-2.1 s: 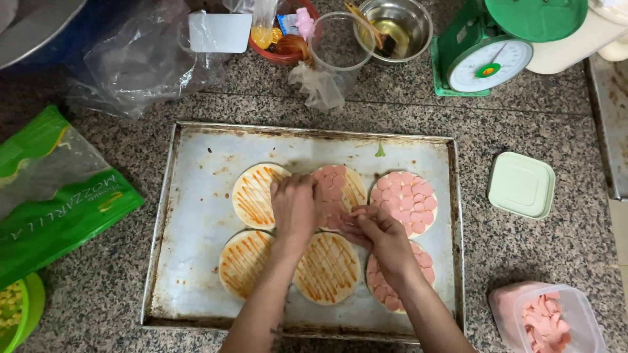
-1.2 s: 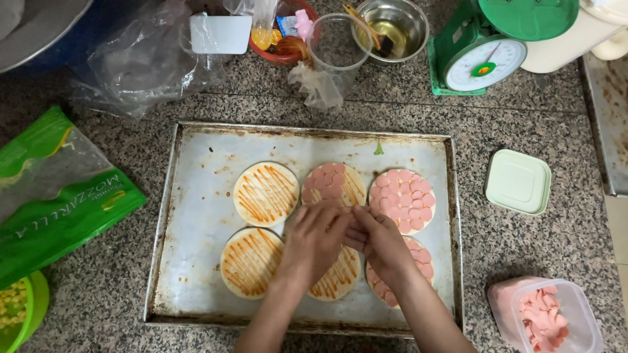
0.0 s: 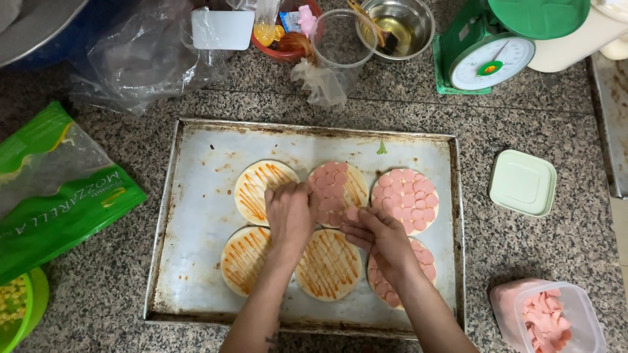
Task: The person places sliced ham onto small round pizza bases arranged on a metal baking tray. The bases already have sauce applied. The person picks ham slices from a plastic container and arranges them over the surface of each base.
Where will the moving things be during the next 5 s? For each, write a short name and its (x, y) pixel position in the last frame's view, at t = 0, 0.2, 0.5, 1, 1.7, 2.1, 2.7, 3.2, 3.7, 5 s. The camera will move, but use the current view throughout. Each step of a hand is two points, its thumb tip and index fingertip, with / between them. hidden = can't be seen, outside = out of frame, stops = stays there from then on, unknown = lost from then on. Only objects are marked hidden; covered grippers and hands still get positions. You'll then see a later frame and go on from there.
small stack of pink ham slices: (352, 214) (353, 216) (343, 231) (380, 212) (386, 206) (377, 207) hidden hidden hidden hidden
left hand: (314, 195)/(311, 198) (317, 194)/(310, 197) (342, 234)/(340, 224) (345, 188)/(340, 187) (351, 173)/(342, 175) (383, 206)/(374, 202) (361, 181)/(357, 186) (353, 183)/(347, 186) (379, 212)/(371, 215) (489, 342)/(484, 335)
right hand: (359, 210)/(357, 212) (361, 213)/(358, 215) (351, 227)/(343, 228) (388, 208)/(378, 210) (394, 201)/(384, 204) (388, 201)/(375, 204) (391, 207)/(377, 204) (390, 206)/(377, 205) (445, 220)/(429, 216) (584, 318)/(564, 302)

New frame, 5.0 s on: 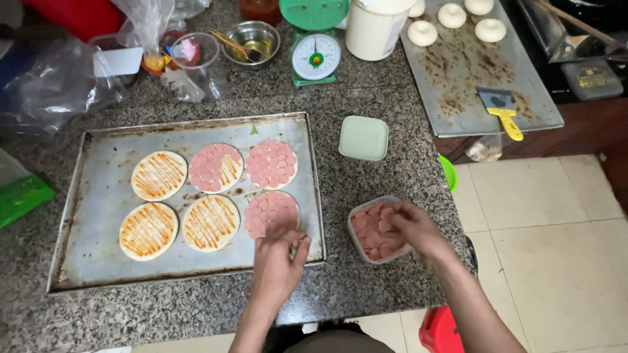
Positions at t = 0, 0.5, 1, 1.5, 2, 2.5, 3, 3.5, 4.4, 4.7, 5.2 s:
handful of pink ham slices: (389, 218) (312, 222) (254, 208) (254, 197) (247, 194) (260, 186) (264, 188) (246, 181) (254, 194) (260, 195) (252, 186)
left hand: (310, 241)/(311, 240) (292, 223)/(293, 214) (232, 195)/(241, 195) (238, 191)/(238, 187) (240, 193)/(240, 190) (222, 164)/(221, 168) (236, 159)/(232, 169) (244, 178)/(244, 174) (237, 175)/(233, 179) (235, 176)/(230, 180) (238, 180)/(237, 181)
right hand: (389, 215)/(381, 210) (310, 207)/(316, 207) (253, 194)/(246, 193) (248, 181)/(247, 190) (237, 176)/(239, 188) (256, 169)/(258, 179) (260, 174)/(260, 181) (242, 168)/(238, 179) (250, 186)/(249, 187) (260, 185)/(253, 193) (253, 172)/(254, 181)

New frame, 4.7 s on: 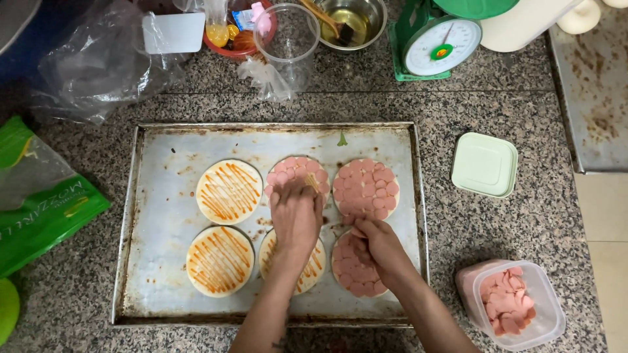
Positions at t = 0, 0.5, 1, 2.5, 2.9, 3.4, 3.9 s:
handful of pink ham slices: (357, 233) (352, 225) (348, 239) (342, 227) (326, 241) (345, 223) (343, 219)
left hand: (320, 197)/(313, 202) (337, 218)/(334, 218) (336, 240)/(337, 236) (310, 209)/(304, 208) (320, 242)/(319, 226) (306, 179)/(311, 174) (308, 170)/(303, 164)
right hand: (357, 220)/(347, 228) (358, 212)/(350, 213) (344, 226)/(341, 221) (343, 221)/(338, 220) (326, 240)/(316, 236) (344, 219)/(334, 212) (345, 216)/(336, 213)

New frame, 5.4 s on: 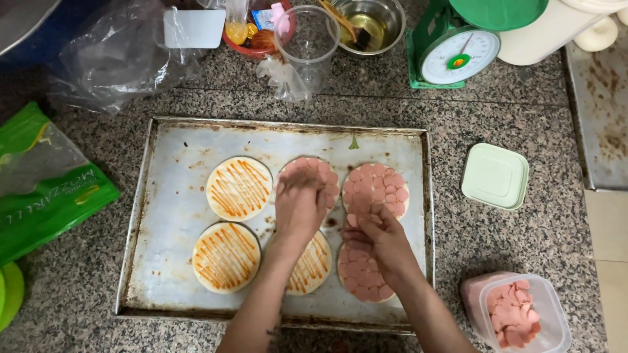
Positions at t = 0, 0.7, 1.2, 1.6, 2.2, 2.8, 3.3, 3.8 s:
left hand: (325, 191)/(324, 185) (335, 201)/(328, 193) (316, 195)/(315, 192) (319, 197)/(313, 201) (301, 198)/(299, 201) (304, 223)/(306, 209) (307, 222)/(306, 210) (318, 249)/(321, 231)
right hand: (359, 218)/(356, 214) (350, 220)/(348, 216) (329, 231)/(322, 217) (326, 232)/(320, 220) (328, 232)/(323, 209) (330, 232)/(323, 211) (331, 232)/(325, 210) (444, 256)/(437, 241)

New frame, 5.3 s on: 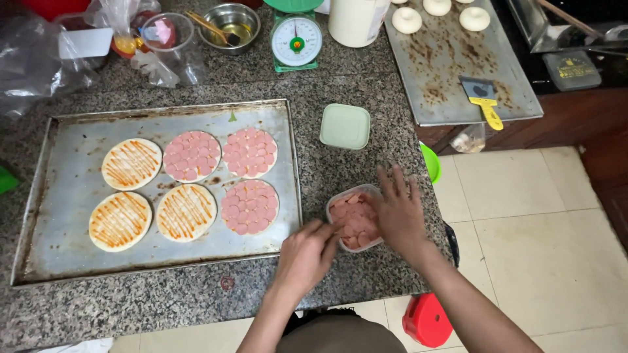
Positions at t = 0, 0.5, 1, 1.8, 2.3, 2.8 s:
left hand: (333, 239)/(341, 228) (309, 241)/(312, 237) (266, 217)/(273, 212) (175, 173)/(182, 171) (197, 174)/(194, 175) (195, 169)/(187, 160)
right hand: (371, 212)/(362, 192) (377, 212)/(375, 193) (332, 201)/(328, 200) (202, 175)/(201, 172) stops

